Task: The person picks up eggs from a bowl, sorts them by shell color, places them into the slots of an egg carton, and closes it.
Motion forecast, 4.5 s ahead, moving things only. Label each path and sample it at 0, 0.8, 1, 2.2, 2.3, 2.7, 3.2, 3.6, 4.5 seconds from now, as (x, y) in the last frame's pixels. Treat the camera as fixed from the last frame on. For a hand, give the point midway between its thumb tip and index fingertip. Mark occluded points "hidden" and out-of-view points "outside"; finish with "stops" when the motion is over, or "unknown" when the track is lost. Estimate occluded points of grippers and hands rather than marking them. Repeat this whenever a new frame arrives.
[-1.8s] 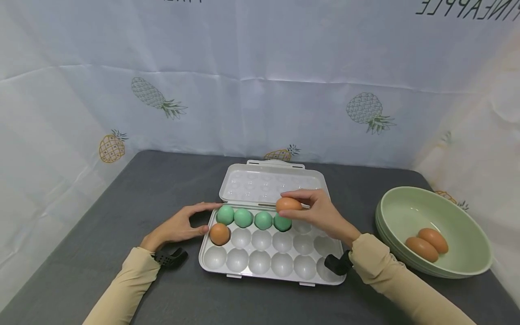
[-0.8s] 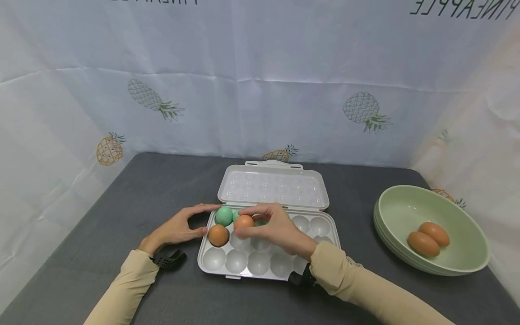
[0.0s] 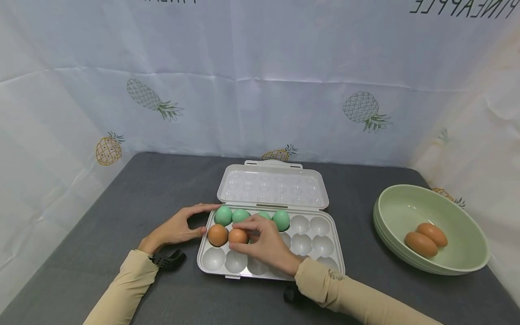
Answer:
right hand: (229, 240) (229, 241) (234, 231) (289, 206) (293, 204) (317, 197) (343, 195) (372, 198) (425, 218)

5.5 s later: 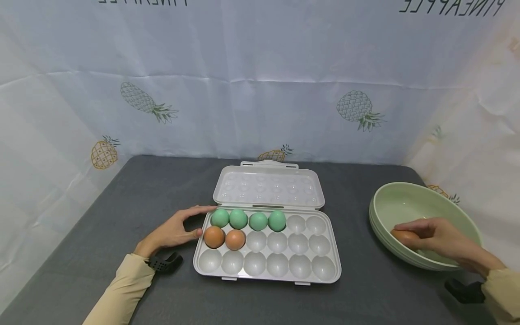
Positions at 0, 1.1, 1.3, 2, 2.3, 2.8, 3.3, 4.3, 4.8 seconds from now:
brown egg: (405, 238) (391, 222) (391, 217) (378, 205) (358, 204) (329, 202) (301, 203) (260, 213) (258, 227)
right hand: (403, 237) (388, 222) (391, 216) (378, 206) (358, 202) (327, 203) (299, 204) (256, 211) (253, 231)

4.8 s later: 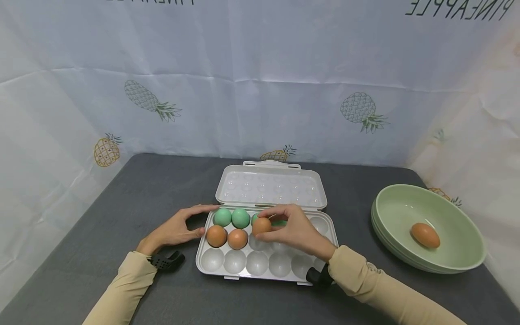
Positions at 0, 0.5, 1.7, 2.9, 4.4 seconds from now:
brown egg: (262, 227) (259, 238) stops
right hand: (256, 231) (252, 242) (262, 221) (334, 198) (425, 218)

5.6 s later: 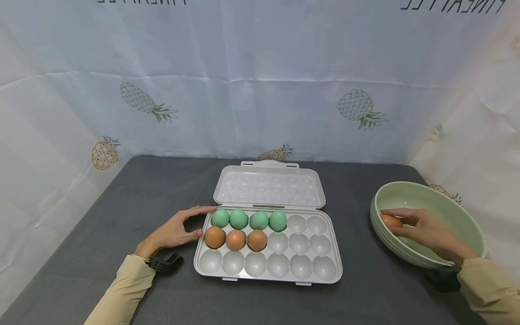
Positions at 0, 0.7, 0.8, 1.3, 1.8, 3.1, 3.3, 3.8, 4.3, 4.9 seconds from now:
brown egg: (392, 221) (393, 208) (390, 206) (359, 202) (326, 204) (282, 231) (281, 237) stops
left hand: (211, 224) (211, 224) (211, 224) (211, 224) (211, 224) (211, 224) (211, 224) (210, 224) (208, 215) (210, 213)
right hand: (389, 223) (394, 208) (391, 206) (356, 202) (324, 204) (274, 233) (273, 240) (271, 243) (325, 206) (325, 204)

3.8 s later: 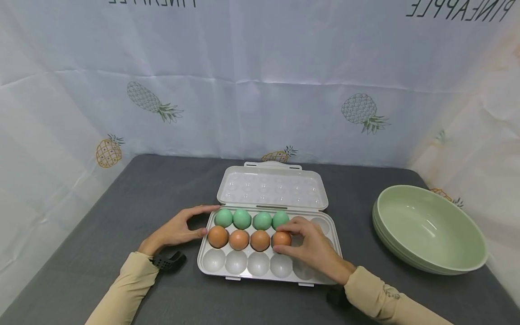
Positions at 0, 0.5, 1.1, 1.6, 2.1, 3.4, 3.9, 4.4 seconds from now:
white plastic egg carton lid: (272, 188) (272, 188) (272, 185) (274, 179) (274, 225) (272, 241) (272, 241) hidden
left hand: (214, 223) (211, 214) (213, 212) (211, 206) (208, 242) (244, 265) (247, 269) unknown
right hand: (275, 244) (328, 208) (328, 206) (329, 206) (337, 221) (296, 273) (295, 274) unknown

